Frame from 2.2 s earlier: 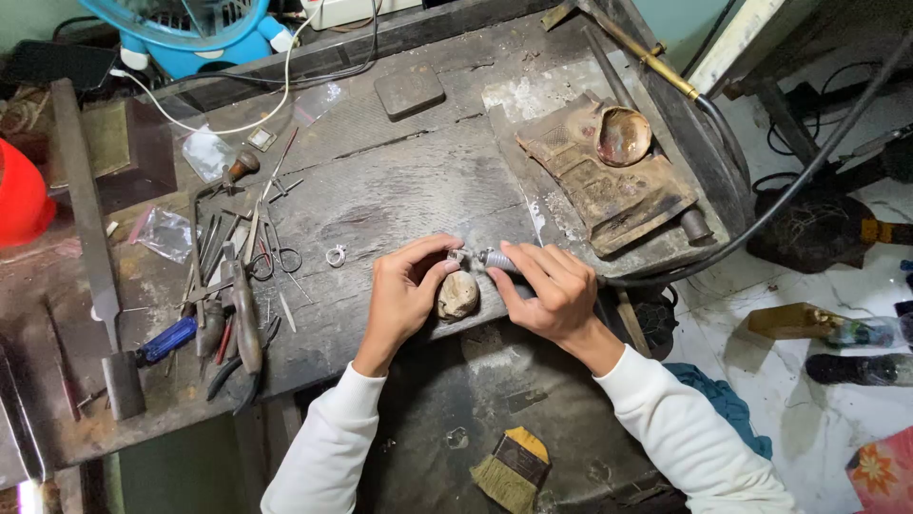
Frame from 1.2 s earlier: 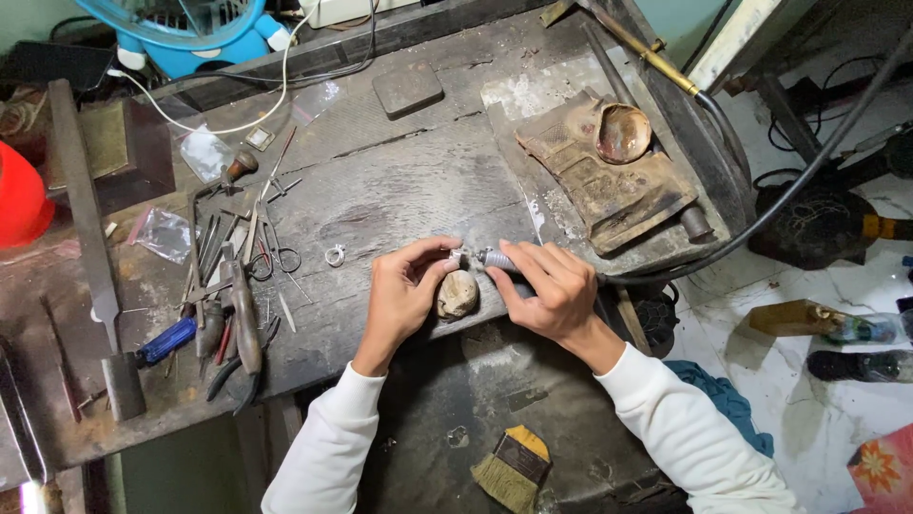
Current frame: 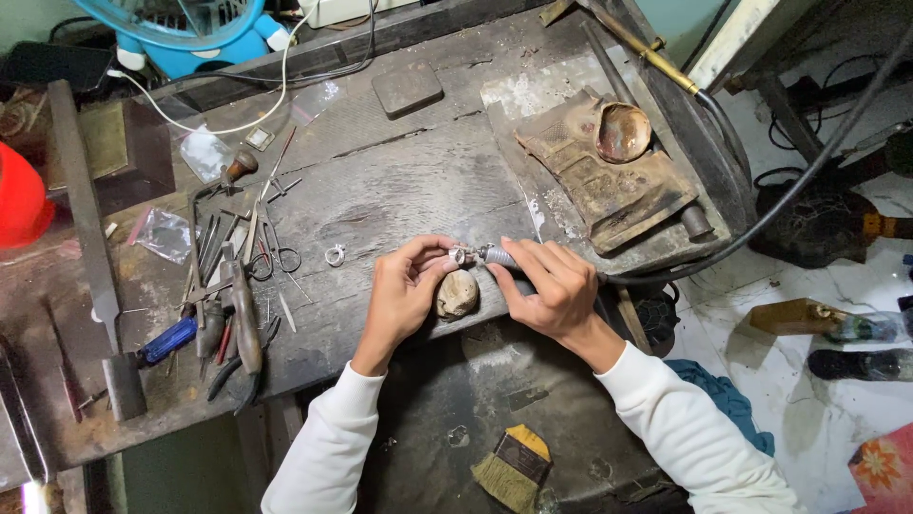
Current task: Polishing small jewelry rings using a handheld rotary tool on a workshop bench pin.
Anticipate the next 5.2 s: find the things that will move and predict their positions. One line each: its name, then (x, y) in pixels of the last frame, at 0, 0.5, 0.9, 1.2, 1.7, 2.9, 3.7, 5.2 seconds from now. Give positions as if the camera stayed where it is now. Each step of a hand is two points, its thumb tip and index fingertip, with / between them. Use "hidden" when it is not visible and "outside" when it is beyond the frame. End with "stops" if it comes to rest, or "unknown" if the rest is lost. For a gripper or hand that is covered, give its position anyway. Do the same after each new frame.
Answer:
small silver ring: (458, 256) (457, 256) (456, 254) (446, 256) (440, 254) (451, 255) stops
left hand: (454, 261)/(455, 242) (455, 261)/(455, 242) (455, 262)/(453, 240) (454, 259)/(448, 244) (456, 260)/(438, 259) (456, 261)/(450, 237) stops

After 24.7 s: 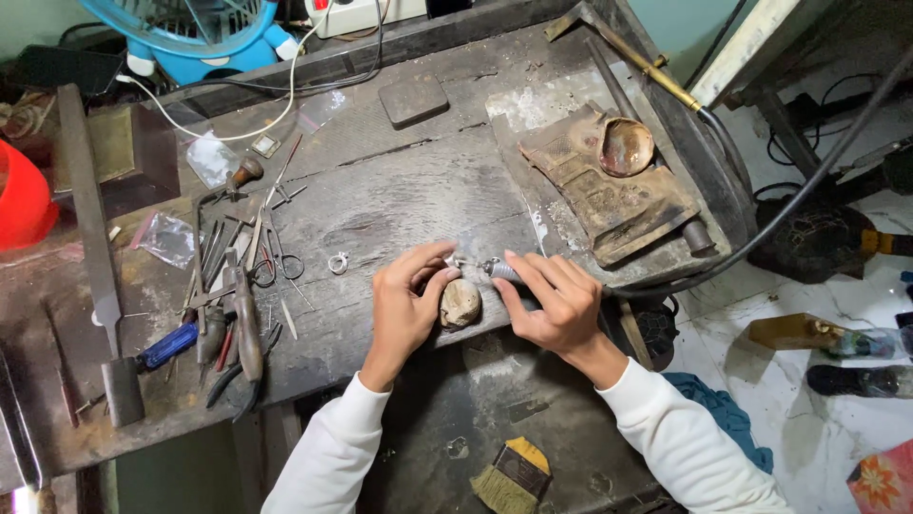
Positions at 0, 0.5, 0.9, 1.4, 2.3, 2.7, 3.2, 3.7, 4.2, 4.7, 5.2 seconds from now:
left hand: (457, 268)/(456, 248) (457, 269)/(442, 262) (458, 269)/(449, 265) (458, 270)/(453, 247) stops

